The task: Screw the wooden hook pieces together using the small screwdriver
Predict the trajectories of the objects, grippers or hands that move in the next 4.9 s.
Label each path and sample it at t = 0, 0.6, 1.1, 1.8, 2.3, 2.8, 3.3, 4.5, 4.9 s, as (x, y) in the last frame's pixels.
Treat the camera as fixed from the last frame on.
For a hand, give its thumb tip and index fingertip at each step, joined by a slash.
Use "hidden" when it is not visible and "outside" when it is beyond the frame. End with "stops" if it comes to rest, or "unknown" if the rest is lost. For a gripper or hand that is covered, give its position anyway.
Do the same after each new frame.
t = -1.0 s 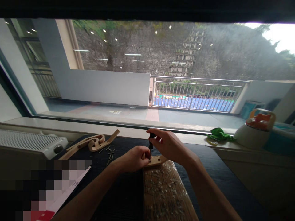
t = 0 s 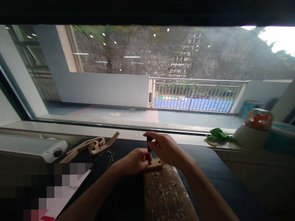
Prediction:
small black-handled screwdriver: (149, 146) (149, 146) (148, 147) (147, 147) (148, 146) (148, 147) (149, 147) (149, 152) (150, 152)
left hand: (148, 164)/(149, 165) (148, 164)/(149, 165) (149, 165)/(150, 165) (149, 169)/(148, 166) (149, 169)/(148, 166) (150, 169)/(148, 167) (147, 179)/(149, 152) (150, 176)/(151, 168) (151, 175)/(150, 168)
right hand: (149, 143)/(142, 136) (149, 144)/(142, 137) (148, 144)/(141, 138) (147, 143)/(143, 138) (148, 143)/(142, 136) (147, 144)/(141, 137) (149, 143)/(143, 138) (150, 149)/(142, 144) (151, 148)/(144, 146)

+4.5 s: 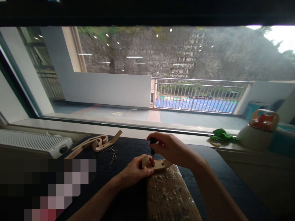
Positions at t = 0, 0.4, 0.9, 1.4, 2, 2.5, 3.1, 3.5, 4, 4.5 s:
left hand: (154, 173)/(155, 165) (154, 171)/(154, 164) (154, 172)/(152, 166) (154, 171)/(152, 166) (154, 170)/(153, 164) (154, 171)/(153, 166) (155, 171)/(155, 165) (154, 171)/(153, 165) (154, 171)/(154, 166) (156, 167)/(154, 166)
right hand: (154, 146)/(147, 141) (155, 145)/(149, 143) (156, 149)/(149, 147) (153, 143)/(148, 138) (154, 143)/(151, 139) (152, 146)/(146, 137) (154, 146)/(149, 140) (155, 145)/(149, 138) (151, 145)/(144, 138) (155, 146)/(146, 139)

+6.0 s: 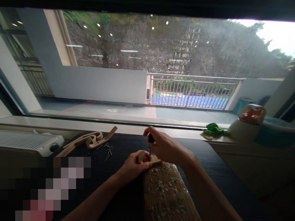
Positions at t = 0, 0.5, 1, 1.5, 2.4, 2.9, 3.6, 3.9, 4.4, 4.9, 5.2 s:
right hand: (152, 142)/(145, 137) (152, 142)/(144, 138) (152, 140)/(143, 134) (150, 140)/(141, 134) (149, 140)/(141, 135) (150, 139)/(142, 134) (151, 138)/(143, 133) (150, 138)/(143, 133) (148, 138)/(142, 132) (150, 138)/(145, 134) (148, 139)/(144, 134)

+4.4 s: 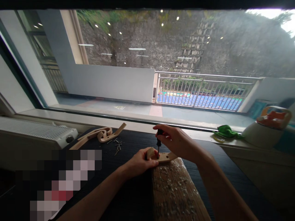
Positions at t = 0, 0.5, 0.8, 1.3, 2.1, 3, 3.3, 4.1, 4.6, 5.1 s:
right hand: (159, 136)/(153, 129) (160, 136)/(156, 131) (159, 137)/(154, 132) (160, 137)/(153, 129) (158, 137)/(153, 131) (157, 138)/(159, 140) (158, 137)/(163, 142) unknown

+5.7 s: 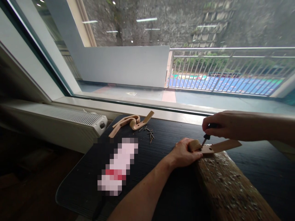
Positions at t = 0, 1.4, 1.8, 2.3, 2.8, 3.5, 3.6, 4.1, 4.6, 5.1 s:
small black-handled screwdriver: (207, 135) (209, 135) (212, 135) (216, 134) (220, 137) (219, 137) stops
right hand: (206, 131)/(210, 136) (208, 131)/(209, 133) (211, 132)/(208, 132) (216, 131)/(209, 124) (221, 135)/(217, 133) (219, 135)/(212, 130) (219, 135)/(210, 128) (217, 133)/(207, 123) (218, 133)/(207, 123) (219, 133)/(206, 123)

